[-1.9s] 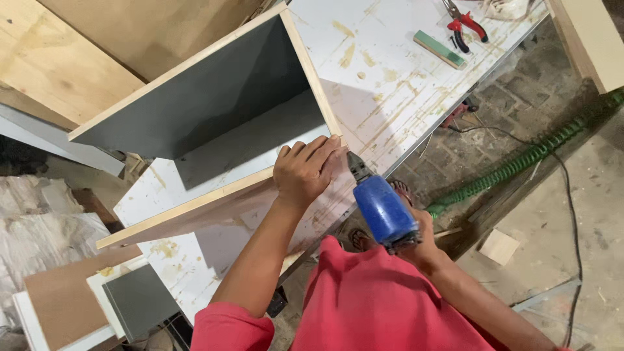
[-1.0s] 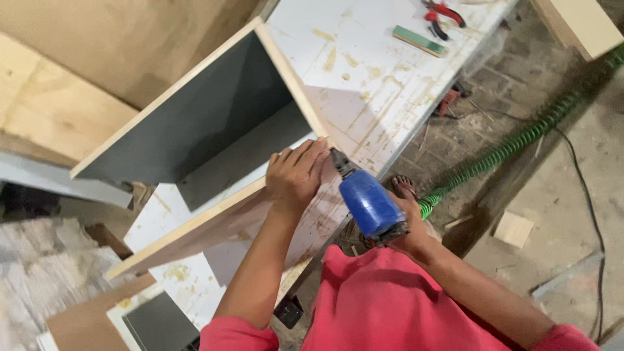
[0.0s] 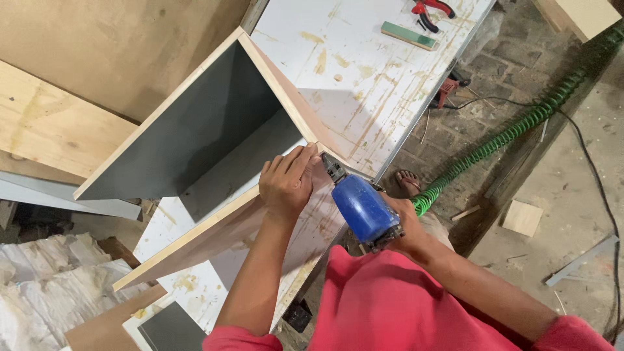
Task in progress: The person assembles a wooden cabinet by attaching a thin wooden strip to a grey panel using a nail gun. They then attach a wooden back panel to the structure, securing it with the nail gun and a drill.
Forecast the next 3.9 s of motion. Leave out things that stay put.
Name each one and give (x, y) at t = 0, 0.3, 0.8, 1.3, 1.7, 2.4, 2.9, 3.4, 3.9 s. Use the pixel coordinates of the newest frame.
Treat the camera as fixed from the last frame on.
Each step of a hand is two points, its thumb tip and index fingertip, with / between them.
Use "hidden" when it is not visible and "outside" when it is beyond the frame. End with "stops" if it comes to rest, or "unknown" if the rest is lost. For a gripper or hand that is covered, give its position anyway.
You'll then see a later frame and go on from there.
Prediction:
blue pneumatic nail gun: (364, 207) (366, 207) (363, 209) (393, 176) (393, 86) (382, 90) stops
wooden cabinet frame with grey interior: (222, 156) (223, 154) (226, 151) (231, 140) (240, 118) (237, 144) stops
left hand: (318, 155)/(313, 145) (318, 154)/(313, 145) (319, 154)/(314, 145) (320, 152)/(314, 142) (322, 160)/(308, 128) (318, 187)/(312, 154) (319, 194)/(312, 161) (322, 176)/(294, 172) (314, 166)/(300, 169)
right hand: (365, 215)/(371, 215) (367, 210)/(373, 215) (367, 211)/(369, 208) (403, 202)/(408, 174) (387, 104)/(377, 80) (349, 178)/(336, 146) (344, 157)/(334, 145) (344, 166)/(344, 159) (344, 166)/(344, 163)

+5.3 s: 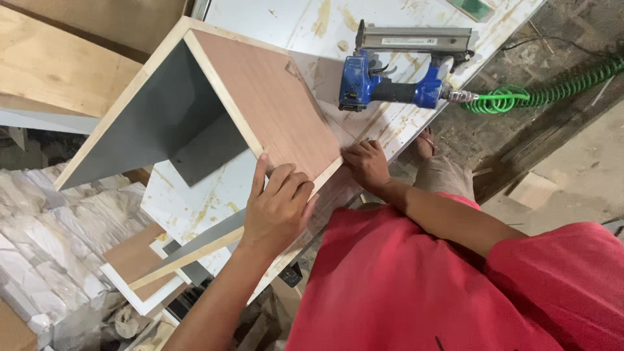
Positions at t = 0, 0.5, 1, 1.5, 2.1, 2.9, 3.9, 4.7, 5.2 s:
blue pneumatic nail gun: (402, 74) (402, 74) (402, 74) (402, 74) (398, 72) (386, 219) (352, 218) (345, 213) (349, 217)
wooden cabinet frame with grey interior: (210, 151) (209, 149) (213, 158) (213, 151) (223, 149) (244, 155) (240, 156) (236, 150) (235, 150)
left hand: (319, 190)/(309, 185) (319, 189)/(311, 186) (335, 166)/(328, 160) (343, 162)/(334, 160) (340, 166)/(335, 164) (336, 161)/(330, 162) (334, 158)/(329, 159) stops
right hand: (342, 157)/(343, 156) (340, 158)/(344, 156) (339, 156)/(345, 155) (345, 154)/(351, 162) (386, 87)/(385, 85) (380, 212)/(375, 224) (351, 210)/(343, 208) (346, 206)/(339, 201) (349, 209)/(342, 207)

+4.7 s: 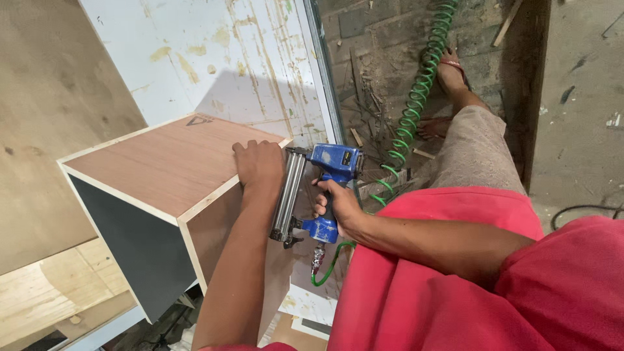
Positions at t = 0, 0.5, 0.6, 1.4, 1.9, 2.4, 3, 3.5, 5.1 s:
blue pneumatic nail gun: (320, 190) (320, 191) (320, 193) (308, 206) (298, 211) (300, 209) (314, 198) (180, 106) (186, 4)
wooden cabinet frame with grey interior: (180, 216) (180, 217) (179, 217) (168, 228) (184, 223) (187, 220) (186, 218) (166, 263) (167, 283)
left hand: (268, 154)/(272, 159) (268, 154)/(271, 160) (268, 154)/(271, 160) (158, 164)/(135, 146) (141, 173)/(84, 184) (138, 178)/(92, 185) (139, 176)/(92, 183) (148, 173)/(99, 181) (203, 318)/(188, 340)
right hand: (317, 184)/(312, 185) (316, 184)/(313, 188) (315, 185)/(312, 187) (306, 206)/(310, 212) (294, 214)/(300, 220) (298, 208)/(302, 214) (315, 198)/(319, 210) (223, 142)/(205, 80) (148, 202)/(139, 181)

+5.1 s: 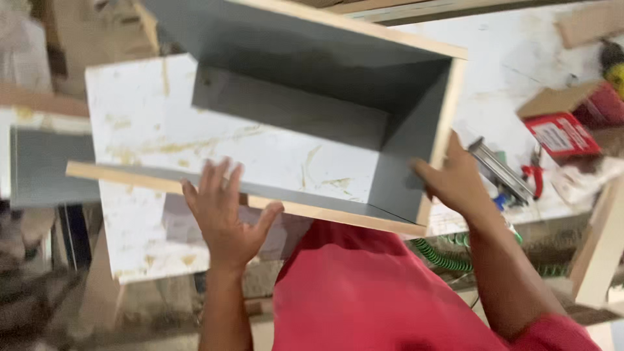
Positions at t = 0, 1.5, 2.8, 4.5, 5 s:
wooden cabinet frame with grey interior: (297, 127) (318, 122) (298, 129) stops
long pale wooden plank: (603, 244) (603, 244) (603, 244) outside outside
handful of black screws: hidden hidden (528, 169) (494, 182) (469, 210)
left hand: (282, 203)/(237, 171) (465, 223)/(472, 208) (529, 151)/(540, 162) (498, 169)/(496, 176) (476, 193)/(479, 199)
right hand: (418, 161)/(435, 152) (553, 127)/(545, 131) (619, 160)/outside outside unknown

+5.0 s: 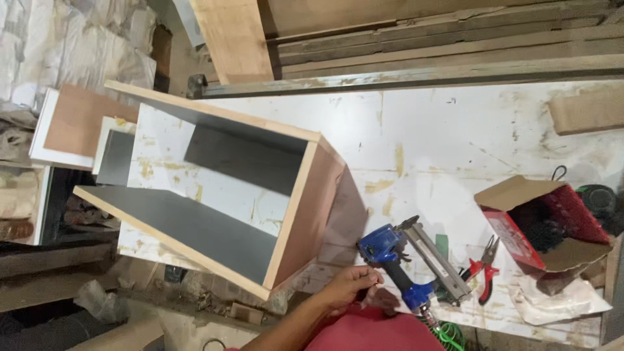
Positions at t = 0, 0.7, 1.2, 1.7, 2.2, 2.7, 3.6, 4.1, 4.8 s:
wooden cabinet frame with grey interior: (229, 185) (229, 185) (229, 185) (229, 185) (229, 185) (229, 185) (224, 168) (222, 165) (224, 173)
yellow cordless drill: (588, 297) outside outside outside outside outside outside outside outside
handful of black screws: (365, 291) (291, 328) (244, 337) (244, 342) hidden hidden hidden hidden hidden
black screw: hidden hidden (260, 337) (258, 338) (277, 298) (277, 295) (286, 279) (311, 267) (331, 250)
left hand: (378, 276)/(382, 283) (309, 323)/(310, 332) (255, 324)/(262, 322) (258, 329)/(261, 327) (274, 303)/(285, 301) (272, 301)/(286, 297) (295, 240)/(289, 198) (289, 238)/(290, 220) (294, 239)/(293, 227)

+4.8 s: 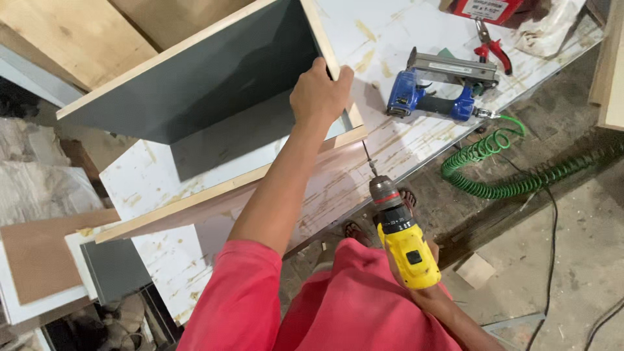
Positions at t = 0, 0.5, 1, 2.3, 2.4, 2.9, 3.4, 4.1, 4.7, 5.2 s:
yellow cordless drill: (406, 244) (400, 246) (396, 241) (394, 216) (394, 214) (434, 247) (441, 260) (429, 266) (429, 264) (442, 256)
black screw: hidden hidden hidden hidden hidden hidden hidden (368, 200) (367, 208) (371, 221)
left hand: (346, 66)/(335, 78) (345, 69)/(334, 84) (342, 71)/(331, 84) (344, 72)/(330, 77) (346, 73)/(330, 78) (334, 132)/(332, 147) (364, 196)/(367, 192) (363, 197)/(372, 198) (364, 204)/(370, 206) (376, 213)/(367, 220)
right hand: (422, 230)/(396, 222) (408, 226)/(416, 217) (404, 229)/(406, 223) (377, 226)/(389, 210) (378, 221)/(390, 208) (418, 245)/(428, 240) (420, 263)/(431, 269) (410, 273)/(422, 273) (414, 278)/(416, 270) (432, 279)/(424, 268)

